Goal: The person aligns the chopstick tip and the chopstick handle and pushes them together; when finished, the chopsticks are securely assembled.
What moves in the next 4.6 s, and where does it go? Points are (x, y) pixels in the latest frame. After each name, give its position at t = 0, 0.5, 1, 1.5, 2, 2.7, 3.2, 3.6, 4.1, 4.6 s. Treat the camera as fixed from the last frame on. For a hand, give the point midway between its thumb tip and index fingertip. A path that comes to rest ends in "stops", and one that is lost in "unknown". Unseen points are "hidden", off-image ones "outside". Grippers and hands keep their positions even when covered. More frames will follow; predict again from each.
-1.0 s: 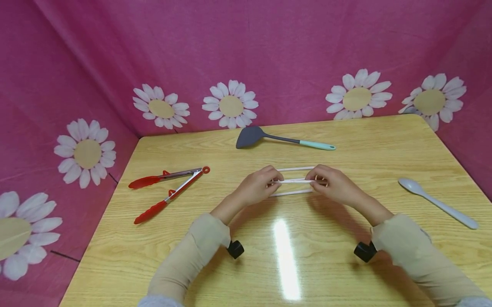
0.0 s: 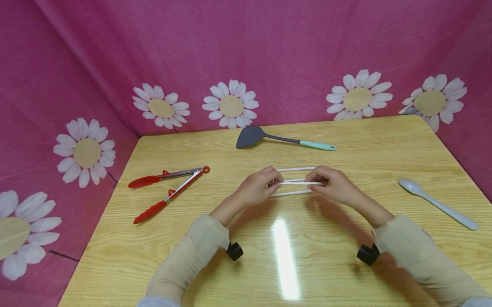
white chopstick tip: (281, 182) (284, 185) (284, 187) (283, 185) (284, 188) (285, 189) (285, 188) (284, 189) (282, 200) (282, 214)
white chopstick handle: (308, 183) (308, 184) (307, 186) (307, 185) (306, 188) (306, 188) (306, 187) (308, 188) (306, 200) (306, 213)
left hand: (284, 183) (286, 185) (287, 186) (286, 186) (287, 188) (288, 189) (289, 189) (286, 189) (281, 199) (280, 212)
right hand: (308, 183) (309, 185) (307, 185) (307, 186) (306, 188) (306, 188) (305, 188) (308, 188) (309, 198) (308, 212)

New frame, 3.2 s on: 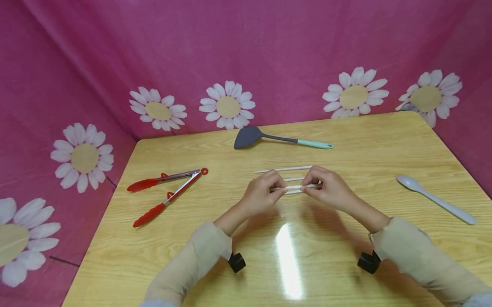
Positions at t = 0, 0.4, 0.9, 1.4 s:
white chopstick tip: (283, 188) (281, 188) (280, 200) (281, 214)
white chopstick handle: (304, 186) (305, 187) (304, 199) (304, 212)
left hand: (287, 189) (284, 188) (279, 199) (278, 211)
right hand: (302, 187) (305, 187) (307, 197) (306, 211)

